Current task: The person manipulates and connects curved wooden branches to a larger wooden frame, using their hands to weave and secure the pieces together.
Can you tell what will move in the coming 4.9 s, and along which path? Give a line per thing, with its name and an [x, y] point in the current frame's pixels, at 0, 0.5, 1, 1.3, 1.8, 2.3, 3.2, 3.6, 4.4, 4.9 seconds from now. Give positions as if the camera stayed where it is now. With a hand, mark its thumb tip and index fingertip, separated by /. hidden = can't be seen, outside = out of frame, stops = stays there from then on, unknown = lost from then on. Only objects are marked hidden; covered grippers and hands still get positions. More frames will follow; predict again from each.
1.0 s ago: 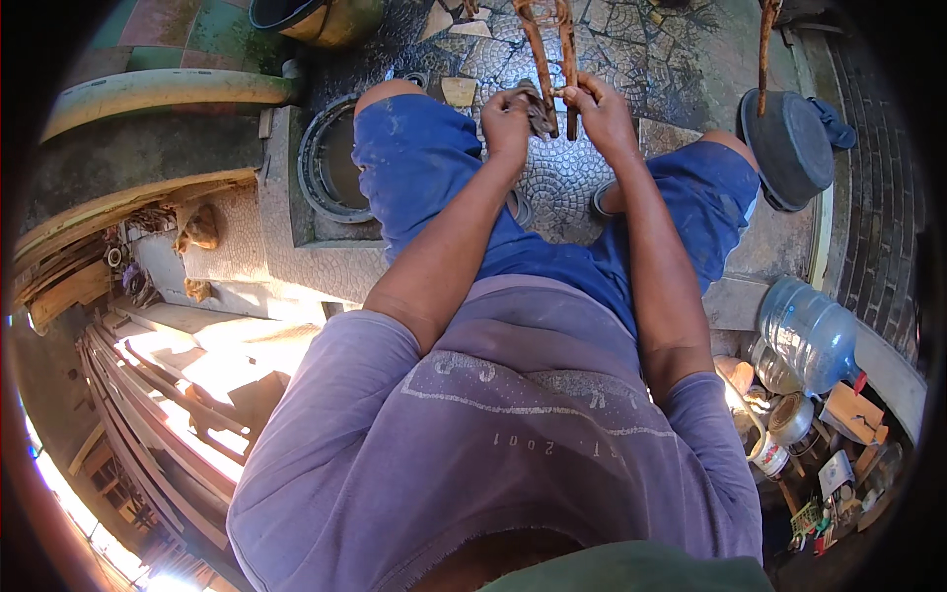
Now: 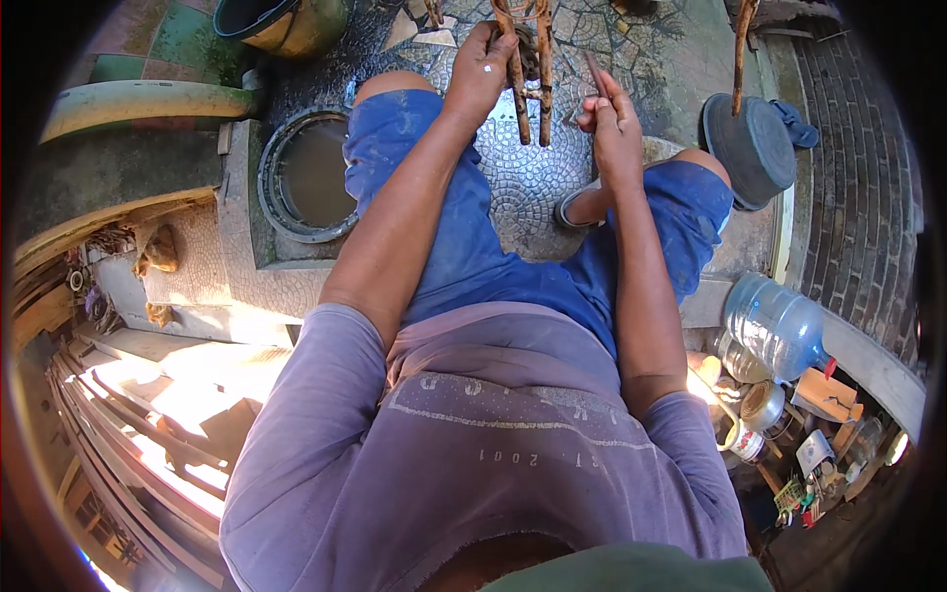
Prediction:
crumpled brown rag: [521, 56] [529, 39] [527, 46] stops
small thin hand tool: [596, 75] [562, 41] [540, 10] [562, 24] outside [542, 3] [554, 27] [559, 40] [576, 73] [543, 57]
left hand: [514, 38]/[514, 34] [521, 19]/[524, 15] [512, 15]/[520, 12] [519, 19]/[526, 16] [514, 17]/[521, 14] [507, 17]/[515, 18] [510, 22]/[519, 24] [511, 24]/[518, 24] [508, 14]/[517, 16] [506, 15]/[516, 21]
right hand: [599, 97]/[598, 76] [576, 52]/[575, 47] [550, 11]/[558, 12] [556, 24]/[565, 25] [551, 7]/[558, 7] [553, 14]/[557, 17] [557, 33]/[559, 32] [564, 45]/[566, 48] [586, 81]/[590, 87] [552, 64]/[564, 69]

